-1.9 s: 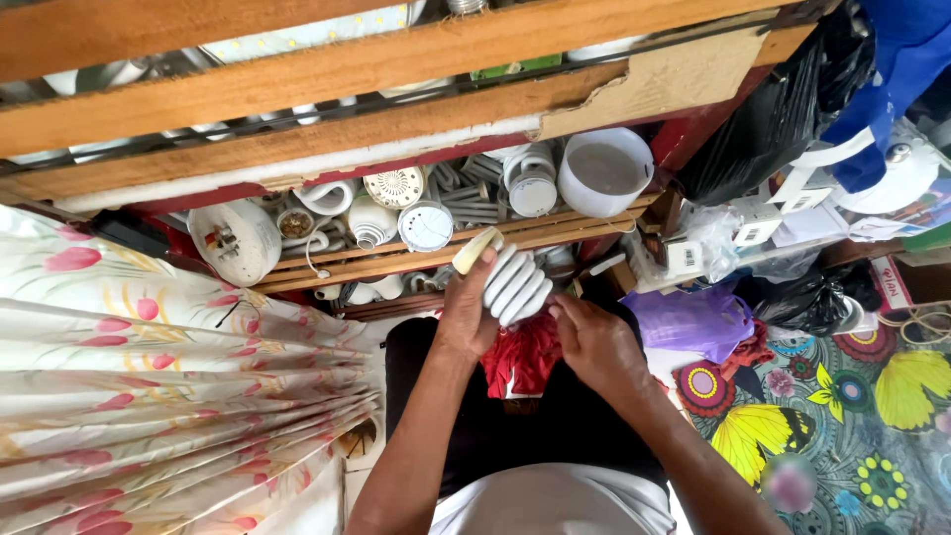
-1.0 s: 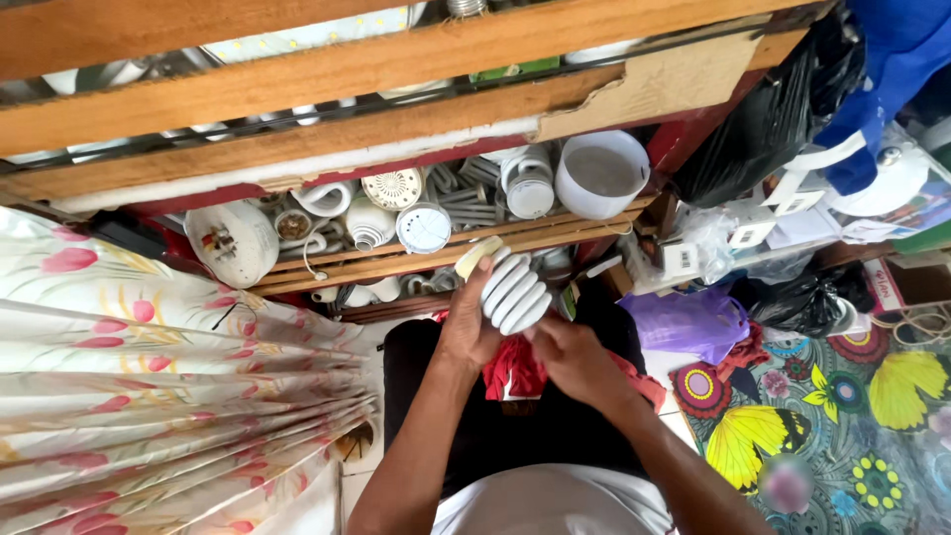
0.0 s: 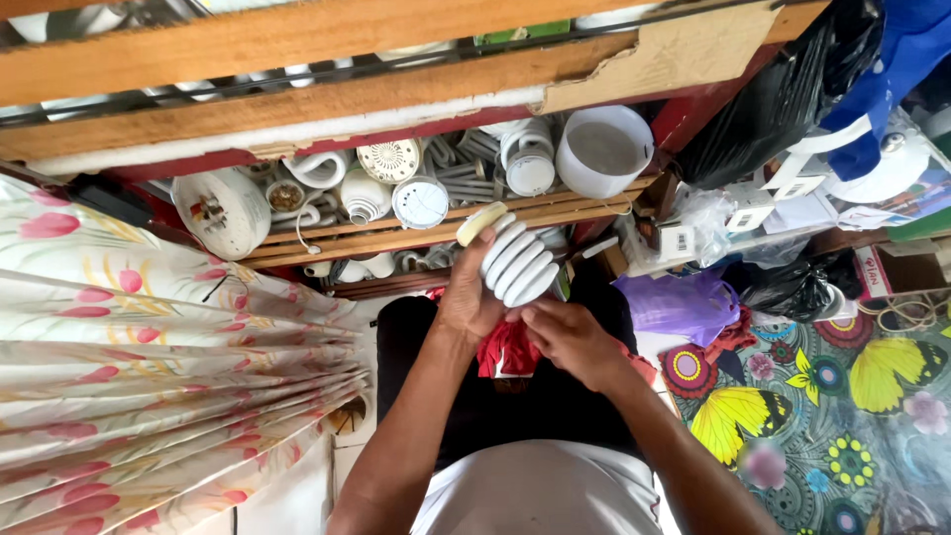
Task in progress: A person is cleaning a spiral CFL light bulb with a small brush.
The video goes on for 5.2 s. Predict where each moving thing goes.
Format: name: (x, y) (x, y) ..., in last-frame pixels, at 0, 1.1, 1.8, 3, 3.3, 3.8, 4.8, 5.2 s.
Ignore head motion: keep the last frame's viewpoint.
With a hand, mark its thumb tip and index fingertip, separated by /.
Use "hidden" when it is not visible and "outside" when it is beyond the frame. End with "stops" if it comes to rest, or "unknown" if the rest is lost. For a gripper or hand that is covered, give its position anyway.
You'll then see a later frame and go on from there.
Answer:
white spiral CFL bulb: (511, 257) (500, 263) (496, 258) (481, 242) (493, 249) stops
small pink brush: (519, 311) hidden (520, 312) (531, 286) (516, 299) (517, 289) (527, 283) (531, 281)
left hand: (498, 221)/(512, 219) (473, 217)/(491, 243) (469, 206)/(489, 244) (452, 206)/(483, 208) (491, 229)/(493, 220) (498, 217)/(484, 219) (466, 208)/(488, 211) (480, 211)/(490, 207)
right hand: (526, 311)/(509, 315) (533, 328)/(522, 318) (523, 329)/(517, 316) (533, 303)/(537, 284) (524, 325)/(516, 308) (526, 306)/(524, 291) (533, 302)/(522, 294) (534, 293)/(529, 275)

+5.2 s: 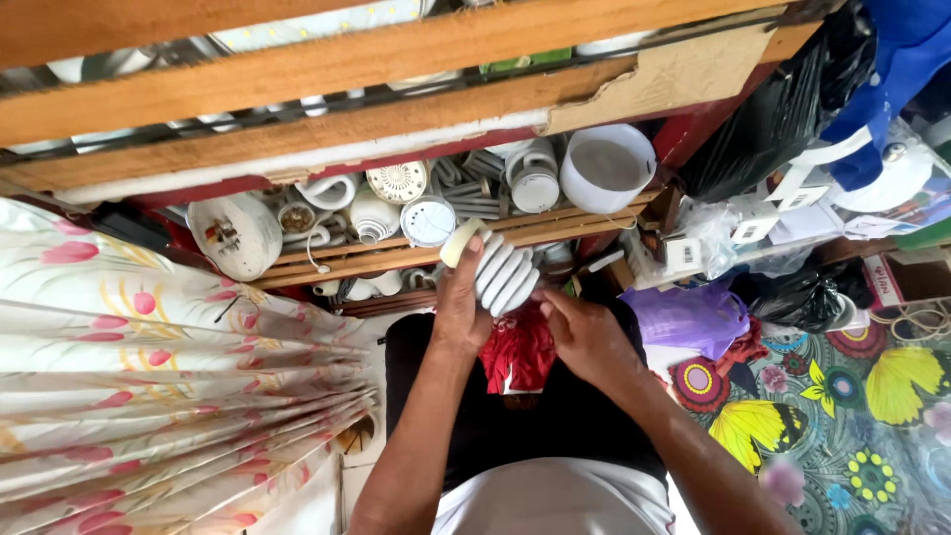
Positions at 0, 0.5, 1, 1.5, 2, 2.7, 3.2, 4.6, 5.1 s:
white spiral CFL bulb: (496, 269) (508, 265) (499, 279) (500, 268) (490, 270) (510, 261) (506, 263) (509, 277) (516, 271)
small pink brush: (535, 297) hidden hidden hidden (509, 325) (525, 317) (527, 310) hidden hidden
left hand: (484, 230)/(494, 226) (492, 223)/(504, 231) (461, 242)/(498, 237) (475, 215)/(491, 248) (457, 215)/(485, 242) (494, 239)/(508, 233) (492, 219)/(497, 250) (501, 239)/(510, 252) (505, 236)/(516, 238)
right hand: (538, 309)/(533, 292) (533, 324)/(528, 318) (538, 327)/(532, 324) (529, 316)/(521, 293) (518, 339)/(510, 334) (532, 335)/(514, 326) (532, 333)/(523, 310) (549, 318)/(542, 306) (548, 321)/(548, 312)

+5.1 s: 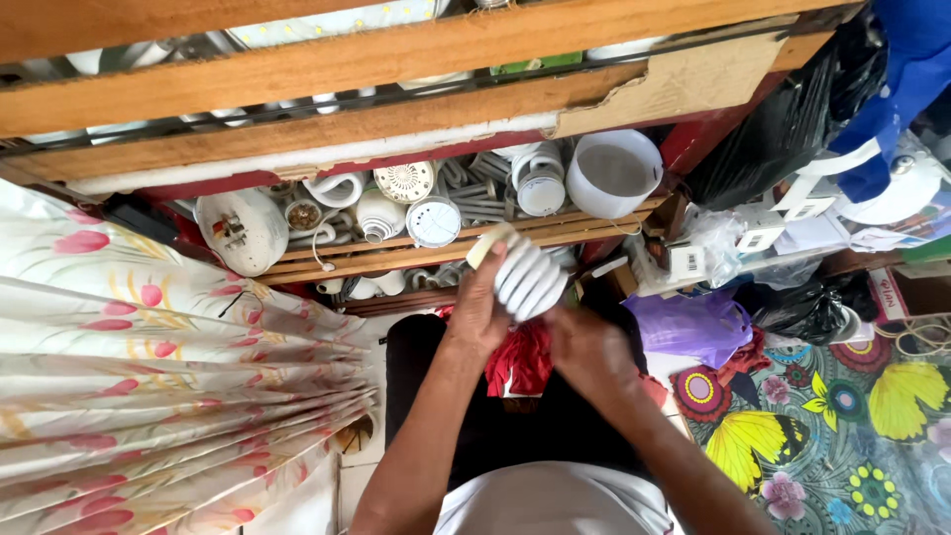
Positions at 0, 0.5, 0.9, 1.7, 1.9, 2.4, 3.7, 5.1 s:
white spiral CFL bulb: (520, 273) (515, 279) (504, 276) (501, 272) (500, 276) (511, 273) (496, 268) (515, 279)
left hand: (509, 239)/(520, 241) (483, 241)/(510, 242) (480, 225)/(502, 249) (470, 231)/(505, 237) (469, 235)/(502, 236) (494, 232)/(516, 243) (476, 227)/(483, 254) (504, 216)/(505, 261)
right hand: (550, 324)/(551, 315) (539, 333)/(531, 331) (539, 316)/(532, 304) (535, 330)/(525, 318) (527, 338)/(520, 334) (549, 314)/(553, 308) (531, 321)/(534, 303) (542, 335)/(546, 339)

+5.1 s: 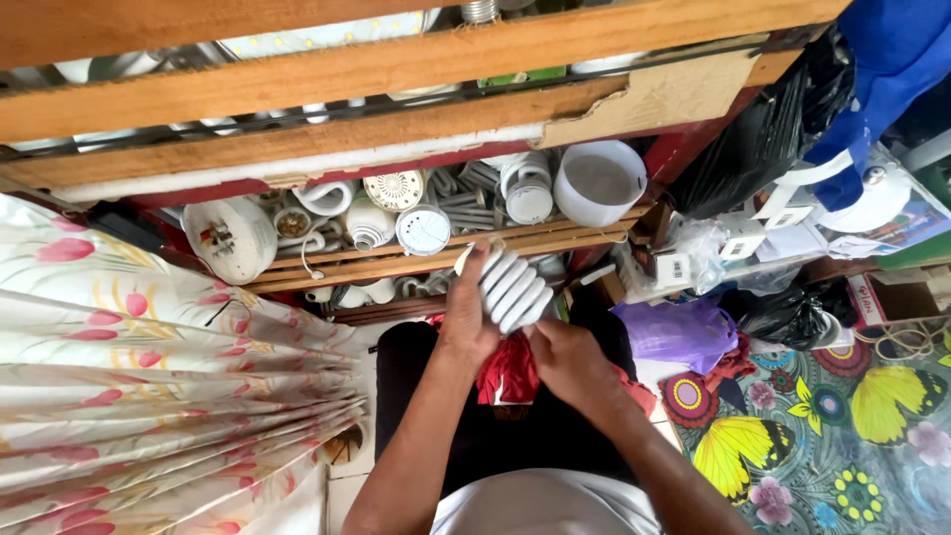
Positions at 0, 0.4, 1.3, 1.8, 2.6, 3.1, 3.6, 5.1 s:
white spiral CFL bulb: (507, 284) (502, 293) (513, 278) (551, 230) (567, 224) (556, 215) (553, 251) (529, 270)
small pink brush: hidden hidden hidden (629, 225) (634, 231) (638, 236) (598, 279) (540, 321)
left hand: (496, 222)/(497, 266) (491, 231)/(497, 265) (501, 218)/(508, 250) (535, 185)/(538, 203) (559, 170)/(548, 208) (523, 168)/(543, 198) (536, 192)/(551, 219) (514, 237)/(521, 248)
right hand: (534, 340)/(538, 344) (534, 336)/(528, 326) (542, 334)/(534, 321) (639, 260)/(640, 241) (626, 187)/(630, 203) (664, 274)/(651, 269) (615, 284)/(608, 269) (543, 333)/(537, 315)

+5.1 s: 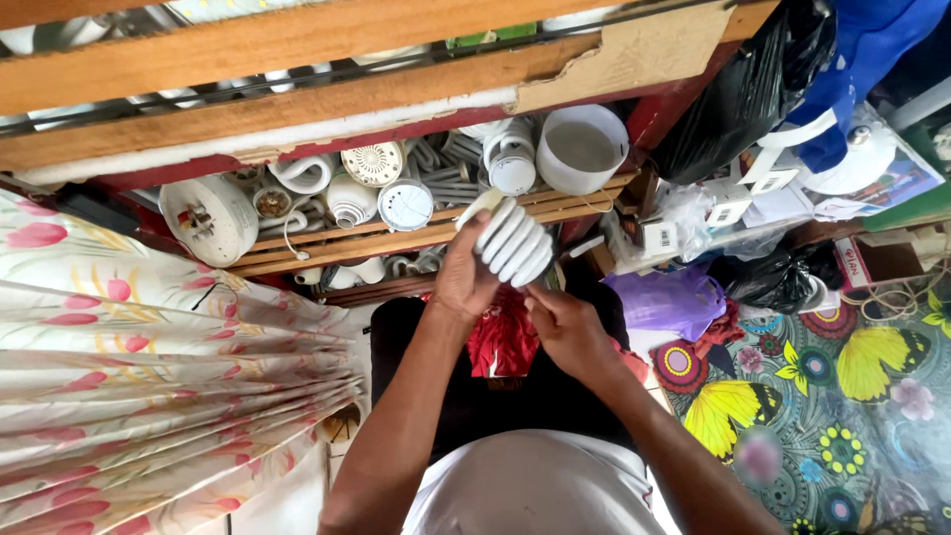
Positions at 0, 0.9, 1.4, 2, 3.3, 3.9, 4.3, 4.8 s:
white spiral CFL bulb: (508, 239) (482, 238) (482, 236) (484, 248) (483, 243) (494, 240) stops
small pink brush: (525, 291) (520, 281) (513, 290) (501, 300) (504, 295) (517, 284) (506, 291) hidden
left hand: (492, 205)/(500, 217) (450, 197)/(486, 203) (458, 205)/(486, 212) (457, 206)/(491, 214) (481, 213)/(472, 214) (482, 199)/(499, 209) (454, 206)/(476, 210) (474, 198)/(501, 209)
right hand: (528, 303)/(521, 285) (534, 302)/(521, 284) (523, 311)/(518, 290) (505, 311)/(497, 287) (513, 314)/(510, 295) (529, 307)/(521, 289) (520, 304)/(510, 289) (540, 289)/(534, 266)

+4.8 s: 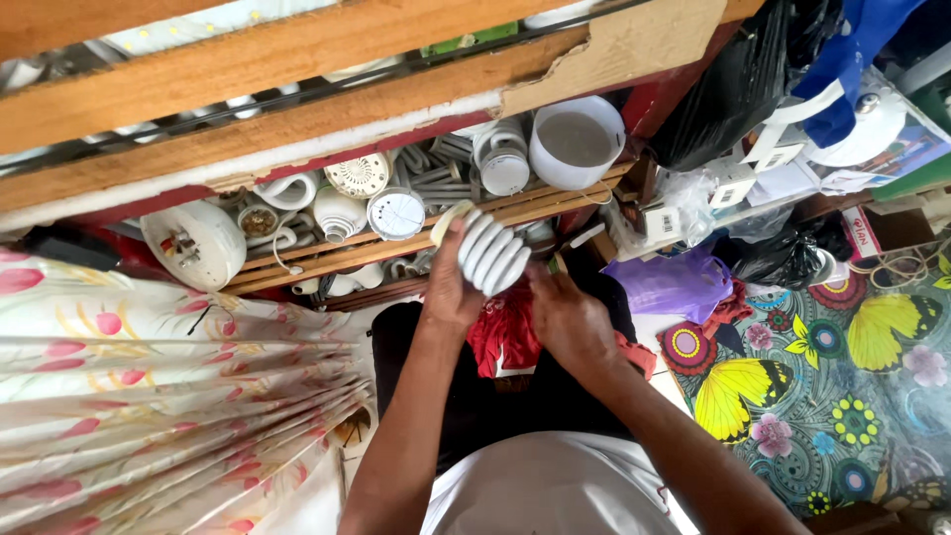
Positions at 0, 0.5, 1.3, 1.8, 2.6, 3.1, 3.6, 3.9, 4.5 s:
small pink brush: hidden hidden (516, 287) (532, 277) (508, 290) (518, 286) (522, 281) (528, 269) (525, 283)
left hand: (461, 208)/(491, 215) (475, 215)/(491, 215) (453, 194)/(489, 212) (462, 203)/(470, 243) (456, 203)/(466, 243) (449, 201)/(465, 236) (470, 220)/(488, 221) (461, 219)/(483, 213) (464, 218)/(484, 224)
right hand: (538, 291)/(530, 267) (514, 303)/(506, 300) (523, 304)/(515, 294) (540, 296)/(532, 277) (514, 310)/(507, 284) (534, 310)/(528, 295) (533, 297)/(524, 277) (537, 288)/(532, 267) (525, 295)/(514, 273)

